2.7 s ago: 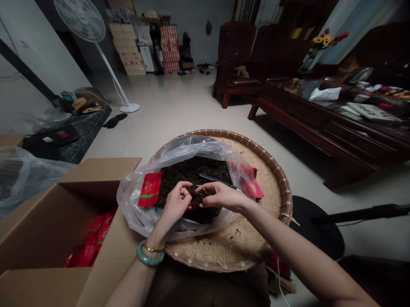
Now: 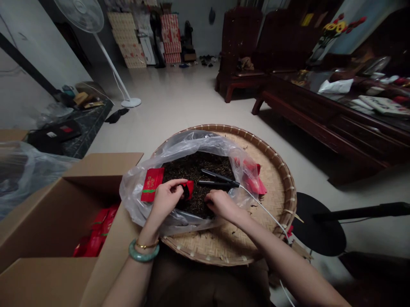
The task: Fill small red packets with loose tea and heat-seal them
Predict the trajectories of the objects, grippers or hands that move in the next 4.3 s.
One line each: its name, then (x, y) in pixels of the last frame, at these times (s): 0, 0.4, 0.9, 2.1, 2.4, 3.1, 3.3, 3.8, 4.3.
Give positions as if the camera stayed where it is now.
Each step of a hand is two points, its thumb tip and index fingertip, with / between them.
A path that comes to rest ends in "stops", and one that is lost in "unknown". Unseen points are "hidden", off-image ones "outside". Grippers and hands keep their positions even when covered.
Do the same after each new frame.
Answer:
red tea packet: (187, 189) (189, 187) (185, 190) (192, 189) (192, 187) (192, 187) (192, 185) (196, 185) (199, 191)
left hand: (182, 187)/(187, 182) (186, 186)/(192, 179) (181, 187)/(186, 178) (189, 186)/(195, 176) (190, 188)/(191, 171) (190, 190)/(190, 172) (191, 188)/(190, 173) (191, 196)/(187, 181) (198, 202)/(196, 193)
right hand: (211, 205)/(206, 206) (213, 196)/(211, 196) (200, 202)/(199, 201) (201, 190)/(192, 184) (197, 191)/(191, 186) (198, 191)/(195, 192) (197, 195)/(194, 195) (212, 184)/(209, 187) (206, 182)/(204, 187)

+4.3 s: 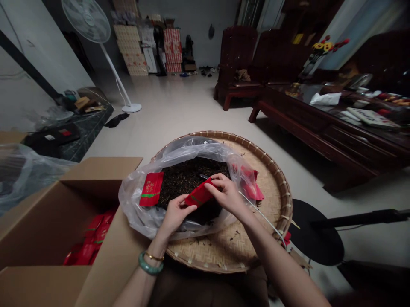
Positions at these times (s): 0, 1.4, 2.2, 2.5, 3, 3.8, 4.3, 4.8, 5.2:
red tea packet: (199, 195) (199, 207) (196, 212) (191, 206) (188, 205) (193, 211) (193, 213) (193, 211) (192, 207)
black handheld heat sealer: (206, 177) (206, 177) (206, 177) (211, 180) (214, 176) (204, 195) (206, 193) (204, 193) (211, 186)
left hand: (197, 206)/(196, 198) (202, 202)/(200, 195) (207, 208)/(203, 203) (202, 201)/(200, 196) (200, 200)/(198, 195) (205, 207)/(203, 205) (206, 208)/(203, 205) (206, 206)/(202, 204) (204, 205)/(201, 203)
right hand: (206, 186)/(204, 192) (201, 196)/(204, 200) (196, 196)/(195, 197) (206, 187)/(205, 177) (215, 184)/(214, 173) (207, 200)/(200, 192) (209, 200)/(204, 190) (207, 199)/(202, 192) (211, 193)/(207, 185)

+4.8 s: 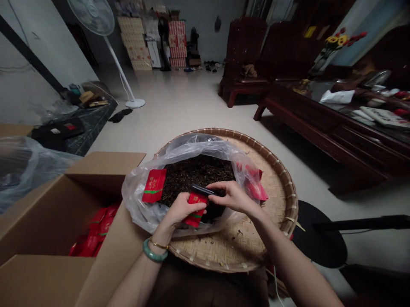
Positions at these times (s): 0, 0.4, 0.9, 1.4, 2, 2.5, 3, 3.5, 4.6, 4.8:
red tea packet: (195, 210) (195, 206) (198, 211) (196, 205) (193, 197) hidden hidden hidden hidden hidden
red tea packet: (154, 185) (154, 185) (154, 185) (154, 185) (154, 185) (154, 185) (156, 185) (172, 192) (190, 197) (192, 200)
black handheld heat sealer: (208, 192) (215, 185) (207, 189) (221, 192) stops
left hand: (209, 205)/(205, 203) (207, 204)/(204, 201) (211, 210)/(208, 206) (206, 198)/(205, 196) (182, 182)/(188, 185) unknown
right hand: (211, 198)/(205, 190) (215, 192)/(211, 183) (197, 191)/(199, 190) (209, 182)/(203, 182) (202, 204)/(204, 206) (150, 203)/(146, 182) (194, 200)/(190, 200) (204, 191)/(200, 187) (202, 198)/(199, 199) (198, 205)/(190, 201)

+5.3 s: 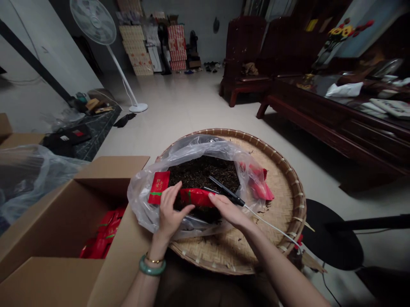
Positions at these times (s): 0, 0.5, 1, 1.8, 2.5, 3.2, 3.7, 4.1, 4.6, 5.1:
red tea packet: (195, 198) (193, 198) (182, 191) (179, 191) (179, 190) (183, 190) (185, 191) (189, 191) (185, 193) (188, 196)
handful of loose tea leaves: hidden hidden hidden (201, 199) (203, 193) (206, 193) (207, 191) (209, 184) (200, 190) (202, 193)
left hand: (192, 202)/(187, 185) (193, 202)/(196, 189) (184, 194)/(181, 183) (185, 195)/(173, 177) (185, 194)/(174, 177) (188, 196)/(177, 177) (189, 196)/(179, 177) (191, 198)/(184, 177) (188, 189)/(186, 180) (190, 190)/(191, 183)
right hand: (208, 194)/(194, 197) (199, 192)/(187, 202) (204, 213)/(189, 202) (200, 206)/(195, 196) (197, 199)/(198, 191) (200, 197)/(202, 189) (214, 181)/(206, 183) (210, 175)/(204, 178) (199, 181)/(194, 181) (199, 185)/(196, 184)

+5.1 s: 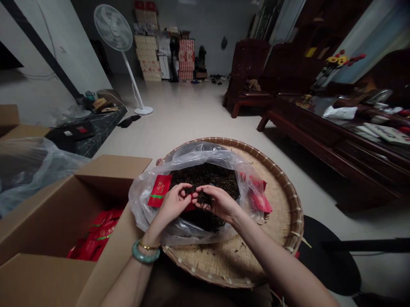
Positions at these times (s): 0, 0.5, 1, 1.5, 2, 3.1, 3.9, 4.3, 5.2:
red tea packet: (189, 201) (191, 199) (192, 199) (192, 200) (191, 199) (192, 199) (195, 198) (196, 198) (192, 192)
left hand: (192, 195)/(192, 188) (196, 200)/(198, 190) (197, 206)/(200, 190) (189, 194)/(195, 192) (187, 195)/(190, 191) (187, 196)/(194, 190) (190, 199)/(198, 193) (192, 200)/(199, 195) (190, 201)/(194, 184)
right hand: (202, 191)/(198, 190) (202, 193)/(199, 192) (203, 192)/(200, 192) (204, 193)/(201, 191) (202, 189)/(198, 184) (202, 203)/(194, 188) (201, 199)/(196, 197) stops

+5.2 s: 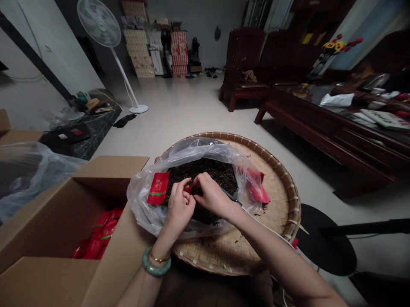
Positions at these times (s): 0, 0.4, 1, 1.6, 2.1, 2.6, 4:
red tea packet: (190, 188) (188, 190) (186, 188) (188, 190) (191, 200) (192, 201) (205, 200)
left hand: (188, 196)/(191, 179) (187, 194)/(187, 177) (188, 194)/(184, 178) (190, 197)/(186, 180) (188, 197)/(183, 182) (190, 201)/(189, 185) (204, 213)/(204, 202)
right hand: (199, 194)/(193, 187) (198, 196)/(190, 192) (198, 187)/(190, 184) (194, 195)/(190, 193) (201, 198)/(191, 194) (196, 199)/(197, 201) (208, 199)/(206, 201)

